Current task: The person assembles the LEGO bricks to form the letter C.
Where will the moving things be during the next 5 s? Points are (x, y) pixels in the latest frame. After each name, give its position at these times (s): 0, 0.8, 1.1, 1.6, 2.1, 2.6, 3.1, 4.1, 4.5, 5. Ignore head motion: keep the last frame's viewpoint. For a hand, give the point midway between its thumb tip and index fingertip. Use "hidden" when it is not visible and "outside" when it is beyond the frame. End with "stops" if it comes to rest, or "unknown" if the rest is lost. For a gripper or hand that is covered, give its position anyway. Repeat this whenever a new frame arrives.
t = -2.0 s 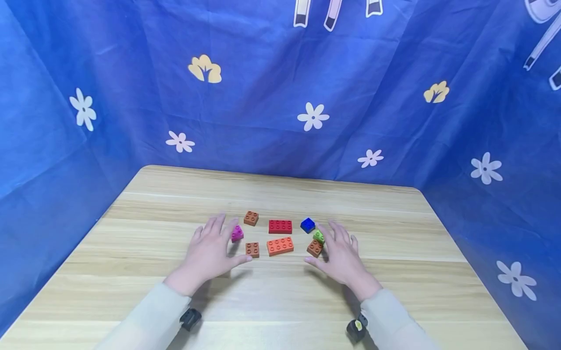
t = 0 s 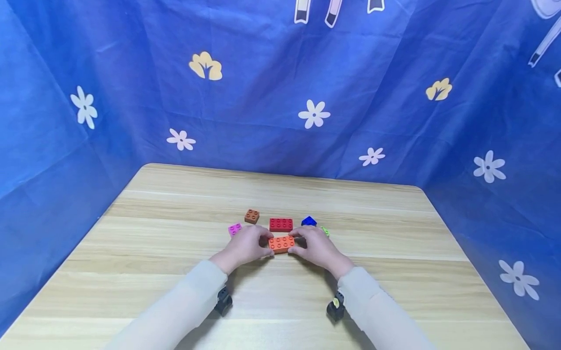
orange 2x4 brick: (281, 244) (283, 260) (283, 270) (283, 284) stops
brown 2x2 brick: (315, 247) (315, 247) (315, 247) (315, 247) (315, 247) (315, 247) (315, 247) (316, 249) (310, 260) (304, 275)
left hand: (258, 247) (258, 262) (258, 272) (257, 287) stops
right hand: (274, 243) (277, 261) (277, 272) (277, 287) (277, 289) (281, 284) (303, 257) (302, 251) (297, 264) (291, 278)

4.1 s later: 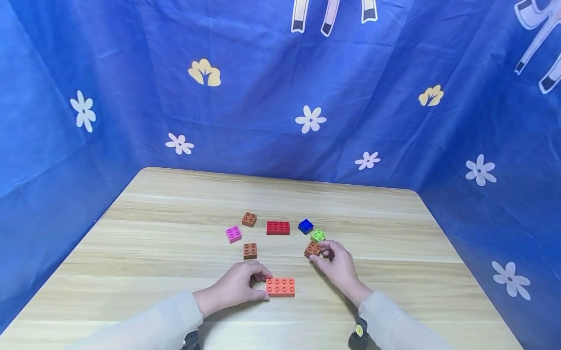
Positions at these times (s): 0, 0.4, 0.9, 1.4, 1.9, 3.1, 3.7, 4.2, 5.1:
brown 2x2 brick: (313, 251) (307, 262) (301, 276) (297, 283) stops
brown 2x2 brick: (250, 251) (250, 251) (250, 251) (250, 251) (250, 251) (250, 251) (250, 251) (250, 252) (264, 276)
right hand: (299, 253) (294, 265) (289, 279) (285, 285) stops

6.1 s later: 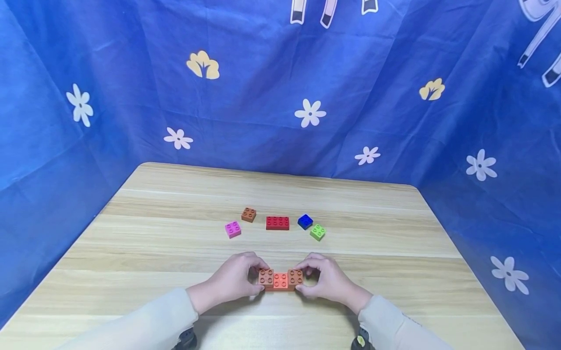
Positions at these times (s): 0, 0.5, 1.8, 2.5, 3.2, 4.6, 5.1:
lime green 2x2 brick: (318, 232) (318, 232) (318, 232) (318, 232) (304, 241) (267, 272) (265, 273)
right hand: (281, 281) (280, 282) (306, 239) (305, 235) (290, 244) (254, 275) (252, 277)

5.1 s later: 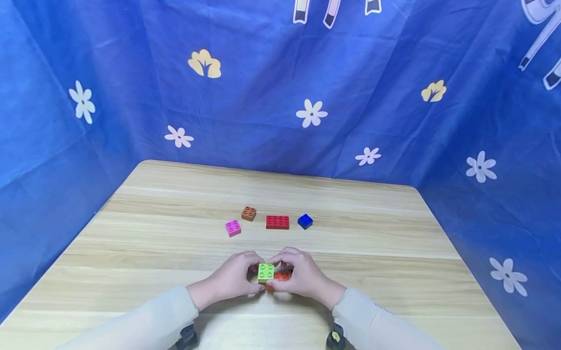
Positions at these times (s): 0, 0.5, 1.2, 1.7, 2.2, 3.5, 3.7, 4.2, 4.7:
pink 2x2 brick: (233, 227) (233, 227) (233, 227) (233, 227) (233, 228) (264, 265) (266, 268) stops
left hand: (250, 281) (248, 281) (219, 235) (216, 229) (216, 231) (249, 269) (251, 272) stops

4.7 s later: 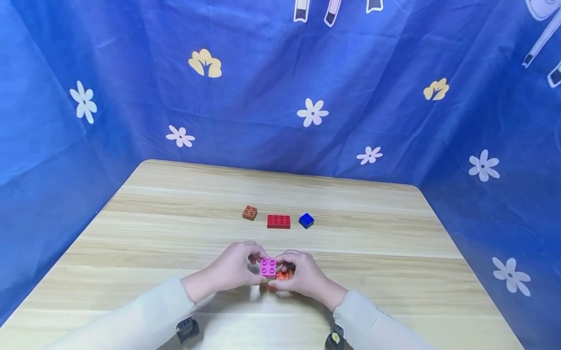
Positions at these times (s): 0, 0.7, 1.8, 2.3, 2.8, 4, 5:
brown 2x2 brick: (250, 212) (250, 212) (250, 212) (250, 212) (250, 212) (248, 223) (267, 258)
left hand: (251, 274) (250, 274) (229, 245) (224, 222) (230, 211) (230, 224) (250, 261)

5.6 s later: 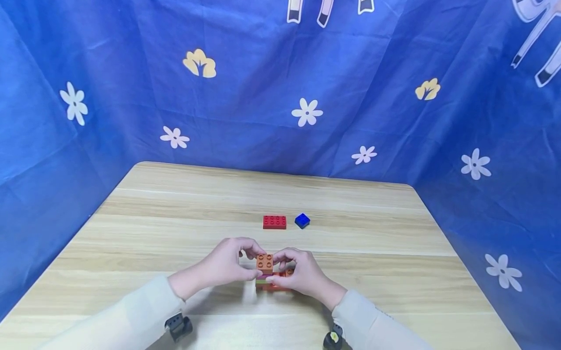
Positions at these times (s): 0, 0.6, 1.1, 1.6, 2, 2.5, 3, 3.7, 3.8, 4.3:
red 2x4 brick: (274, 223) (274, 223) (274, 223) (274, 223) (274, 223) (274, 223) (275, 222) (281, 226) (284, 228) (289, 240)
right hand: (254, 273) (254, 273) (253, 273) (264, 258) (266, 240) (264, 225) (258, 222) (265, 226) (268, 229) (272, 242)

